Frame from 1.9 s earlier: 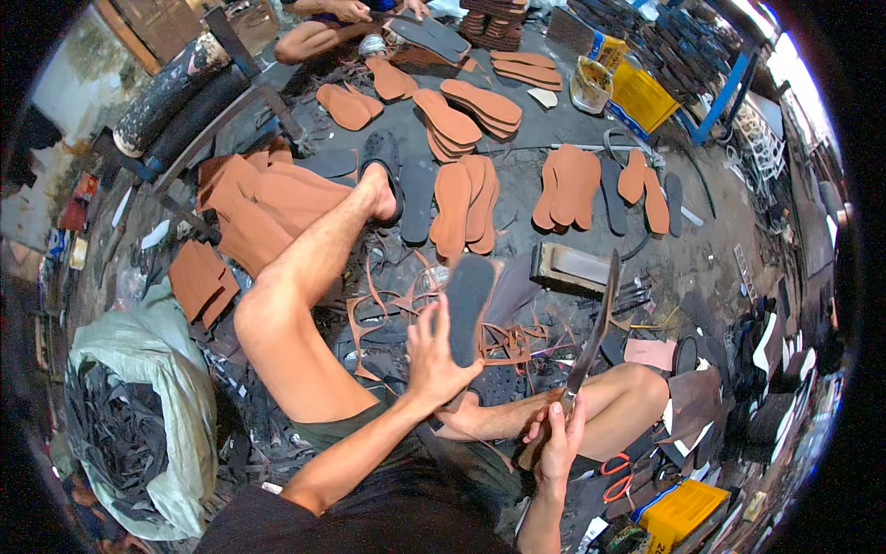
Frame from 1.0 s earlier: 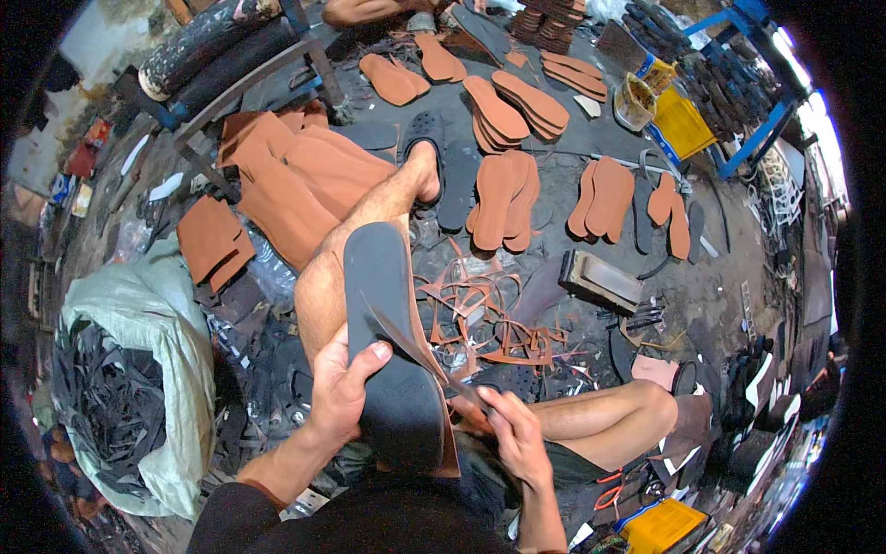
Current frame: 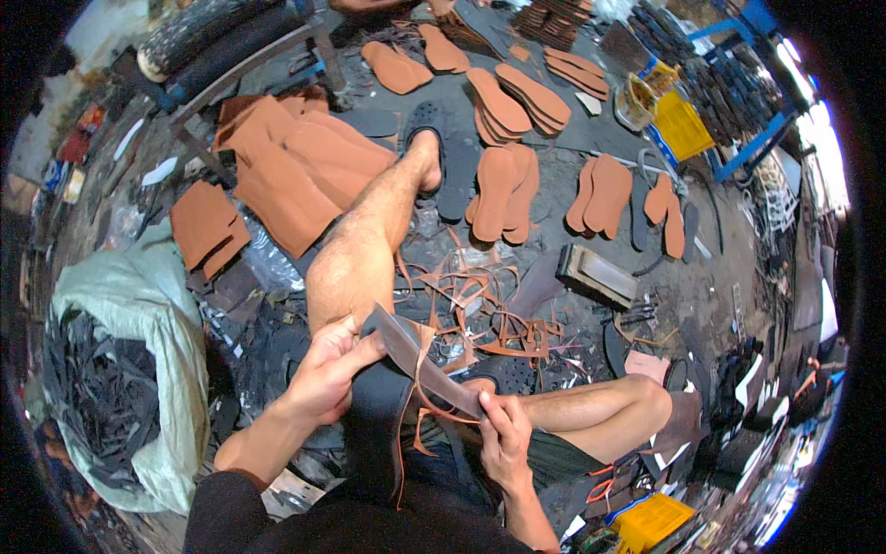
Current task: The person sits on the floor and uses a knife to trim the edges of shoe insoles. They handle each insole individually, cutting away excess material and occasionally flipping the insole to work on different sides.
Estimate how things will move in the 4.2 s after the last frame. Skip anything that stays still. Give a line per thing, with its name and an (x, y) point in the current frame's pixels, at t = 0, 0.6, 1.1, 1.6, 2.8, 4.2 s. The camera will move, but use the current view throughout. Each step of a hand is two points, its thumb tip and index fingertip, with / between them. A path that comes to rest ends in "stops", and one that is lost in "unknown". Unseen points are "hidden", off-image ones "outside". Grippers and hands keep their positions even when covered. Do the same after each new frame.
long curved knife: (436, 379) (586, 289) (504, 345) (501, 324) (454, 405) (437, 381)
black and tan insole: (379, 413) (386, 399) (436, 232) (473, 235) (408, 312) (387, 395)
left hand: (385, 334)/(401, 323) (409, 351)/(413, 329) (474, 218)/(478, 209) (496, 213)/(513, 222) (438, 387)/(436, 355) (372, 340)/(389, 319)
right hand: (479, 420)/(479, 396) (580, 371)/(569, 338) (520, 412)/(535, 392) (513, 383)/(530, 361) (509, 449)/(508, 425) (494, 430)/(489, 406)

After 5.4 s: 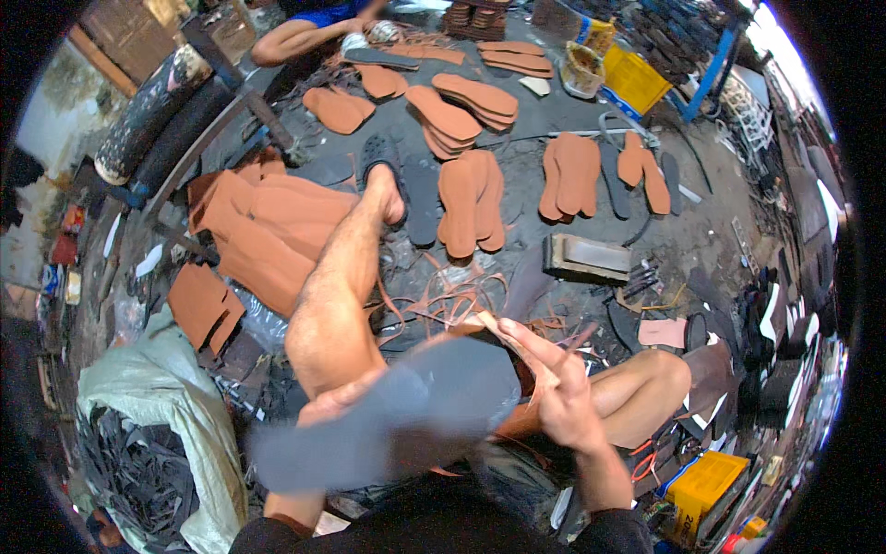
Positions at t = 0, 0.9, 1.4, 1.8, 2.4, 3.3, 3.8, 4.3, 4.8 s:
long curved knife: (570, 346) (477, 398) (489, 402) (429, 363) (494, 344) (544, 314) (580, 338) (586, 274) (582, 322)
black and tan insole: (395, 413) (381, 318) (377, 311) (353, 333) (338, 371) (454, 203) stops
black and tan insole: (246, 260) (246, 260) (246, 260) (246, 260) (246, 260) (246, 260) (235, 265) (169, 409) (388, 349)
black and tan insole: (263, 247) (263, 247) (263, 247) (263, 247) (263, 247) (263, 247) (240, 257) (250, 369) (456, 287)
left hand: (349, 356)/(370, 352) (420, 373)/(416, 337) (409, 365)/(411, 333) (406, 401)/(396, 351) (408, 398)/(388, 365) (254, 243)/(226, 253) (255, 305)/(235, 291) (255, 330)/(252, 292) (393, 314)/(380, 280)
right hand: (521, 364)/(509, 319) (531, 447)/(533, 428) (530, 459)/(529, 437) (504, 429)/(489, 389) (500, 346)/(500, 315) (508, 361)/(510, 350) (539, 385)/(541, 374) (544, 355)/(541, 327) (563, 396)/(570, 365)

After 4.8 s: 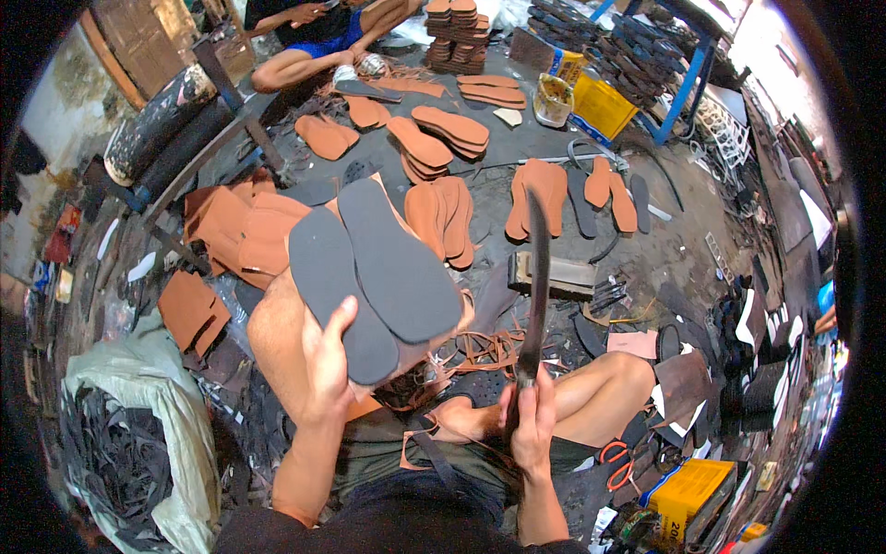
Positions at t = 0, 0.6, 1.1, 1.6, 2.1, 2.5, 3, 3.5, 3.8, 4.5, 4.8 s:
long curved knife: (534, 321) (439, 398) (375, 319) (371, 277) (406, 354) (353, 364) (352, 359) (457, 360) (444, 373) (407, 376) (371, 350)
black and tan insole: (336, 294) (345, 327) (344, 311) (344, 307) (357, 340) (311, 424) (361, 425) (237, 286) (328, 285) (353, 329) (349, 342)
black and tan insole: (399, 263) (411, 300) (409, 290) (413, 283) (447, 326) (424, 407) (484, 402) (488, 365) stops
left hand: (357, 303)/(349, 277) (368, 340)/(346, 306) (368, 333)/(345, 302) (370, 331)/(347, 298) (375, 373)/(354, 331) (307, 365)/(325, 354) (374, 404)/(374, 378) (278, 289)/(282, 277) (349, 284)/(362, 275) (372, 364)/(383, 345) (379, 400)/(379, 366)
right hand: (518, 391)/(524, 363) (485, 445)/(475, 424) (419, 392)/(422, 367) (393, 372)/(398, 346) (414, 352)/(419, 331) (422, 443)/(427, 423) (450, 388)/(455, 364) (464, 398)/(466, 367) (475, 422)/(478, 394) (480, 434)/(474, 400) (441, 406)/(432, 373)

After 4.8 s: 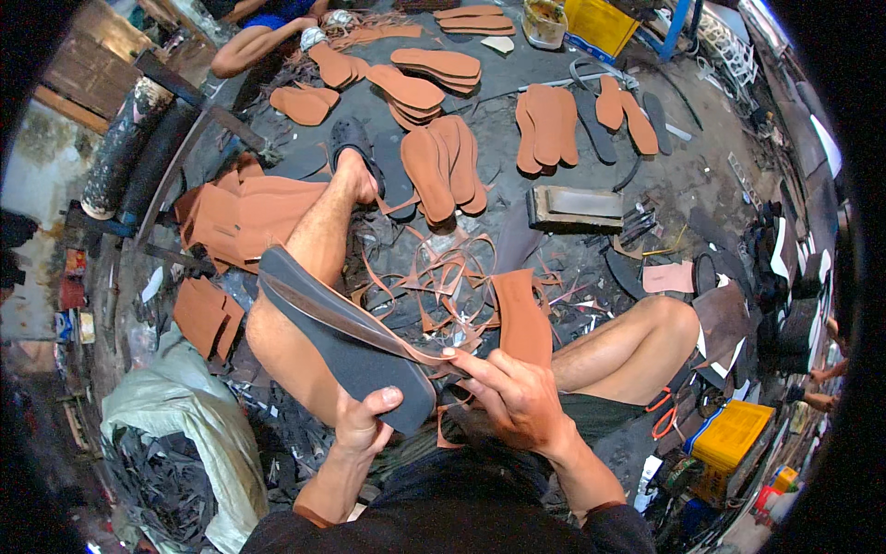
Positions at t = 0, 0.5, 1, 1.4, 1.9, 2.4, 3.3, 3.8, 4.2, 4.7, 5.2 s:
long curved knife: (381, 337) (305, 283) (302, 353) (420, 388) (317, 371) (469, 302) (416, 363) (628, 284) (775, 346) (668, 259) (565, 203)
black and tan insole: (346, 343) (361, 348) (388, 423) (361, 433) (367, 429) (325, 318) (349, 318) (346, 185) (430, 142) (416, 158) (424, 176)
black and tan insole: (522, 319) (522, 319) (522, 319) (522, 319) (522, 319) (522, 319) (522, 319) (522, 319) (522, 319) (522, 319) (489, 303)
left hand: (398, 393)/(395, 349) (410, 415)/(394, 350) (325, 344)/(333, 334) (329, 366)/(342, 355) (394, 394)/(389, 370) (402, 350)/(354, 269) (409, 373)/(393, 333) (379, 258)/(330, 210) (447, 209)/(412, 164) (443, 204)/(409, 168) (488, 350)/(464, 319)
right hand: (470, 386)/(453, 352) (385, 326)/(362, 286) (406, 386)/(380, 356) (482, 410)/(461, 387) (423, 366)/(380, 337) (496, 353)/(492, 301) (510, 416)/(495, 379) (668, 342)/(674, 317) (764, 379)/(770, 363) (716, 362)/(718, 349) (570, 223)/(570, 229)

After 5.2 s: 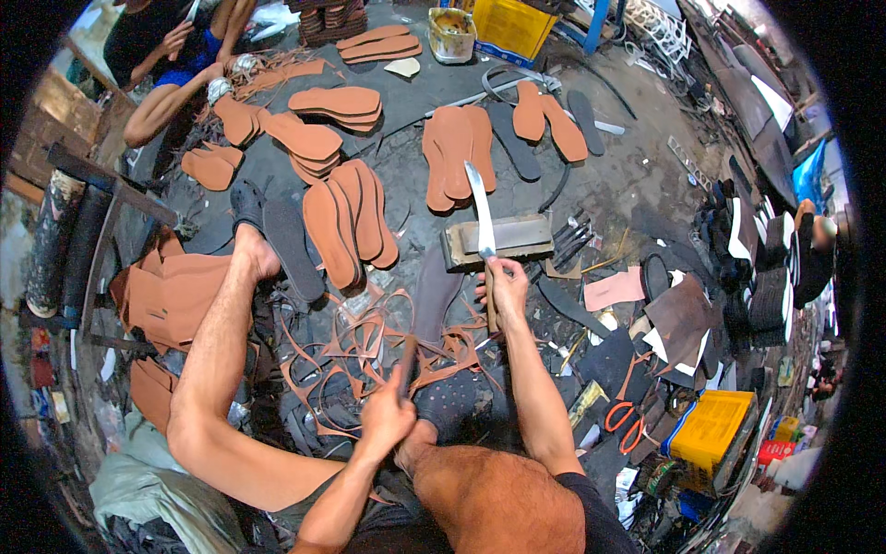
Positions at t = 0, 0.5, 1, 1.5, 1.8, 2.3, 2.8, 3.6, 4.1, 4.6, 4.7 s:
long curved knife: (485, 235) (532, 222) (492, 313) (411, 460) (328, 405) (234, 400) (359, 450) (304, 444) (422, 360) (415, 412) (412, 417)
black and tan insole: (407, 368) (168, 399) (196, 501) (221, 510) (221, 500) (218, 551) (197, 551) (262, 530) (122, 381) (148, 501) (161, 503)
left hand: (423, 406)/(395, 377) (212, 401)/(182, 379) (241, 427)/(251, 401) (268, 454)/(276, 432) (279, 451)/(278, 426) (258, 463)/(254, 435) (235, 458)/(248, 438) (328, 479)/(322, 451) (170, 408)/(175, 388) (234, 396)/(238, 366) (241, 402)/(245, 373)
right hand: (493, 257)/(495, 262) (530, 257)/(545, 234) (690, 363)/(707, 324) (503, 481)/(480, 468) (395, 442)/(370, 422) (324, 443)/(295, 423) (421, 471)/(398, 460) (325, 439)/(298, 409) (465, 437)/(458, 400) (472, 457)/(466, 438) (471, 462)/(465, 445)

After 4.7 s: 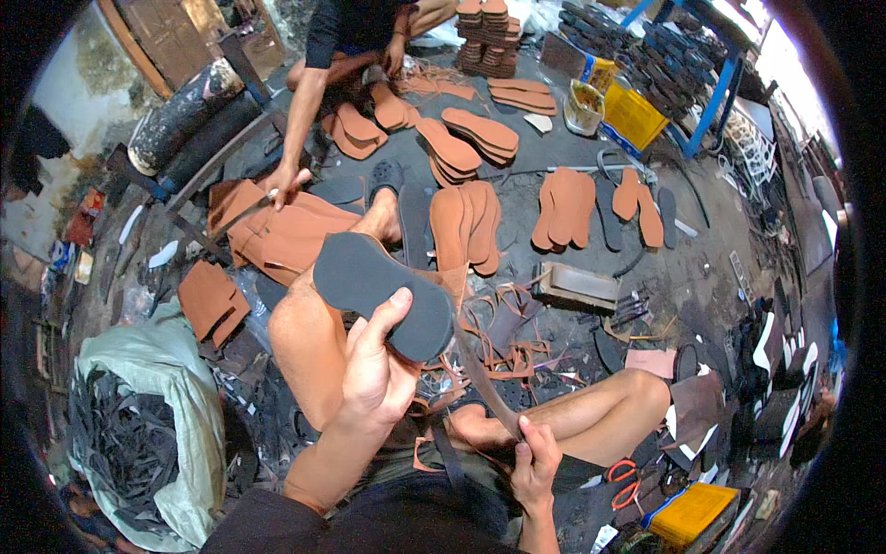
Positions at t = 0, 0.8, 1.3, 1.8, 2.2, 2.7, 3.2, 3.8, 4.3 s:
long curved knife: (485, 385) (388, 331) (363, 268) (431, 392) (420, 407) (320, 367) (418, 296) (464, 403) (486, 354)
black and tan insole: (383, 295) (378, 347) (381, 353) (338, 411) (356, 419) (360, 424) (359, 280) (379, 319) (370, 357)
left hand: (399, 294)/(403, 279) (409, 398)/(407, 356) (410, 418)/(409, 380) (321, 358)/(344, 347) (349, 381)/(361, 362) (368, 405)/(375, 380) (391, 364)/(390, 312) (401, 375)/(399, 336) (414, 414)/(406, 372)
right hand: (514, 441)/(521, 419) (438, 392)/(437, 372) (411, 326)/(408, 289) (489, 430)/(483, 402) (482, 434)/(470, 409) (423, 383)/(389, 352) (474, 397)/(473, 361) (506, 457)/(506, 433) (478, 366)/(482, 336)

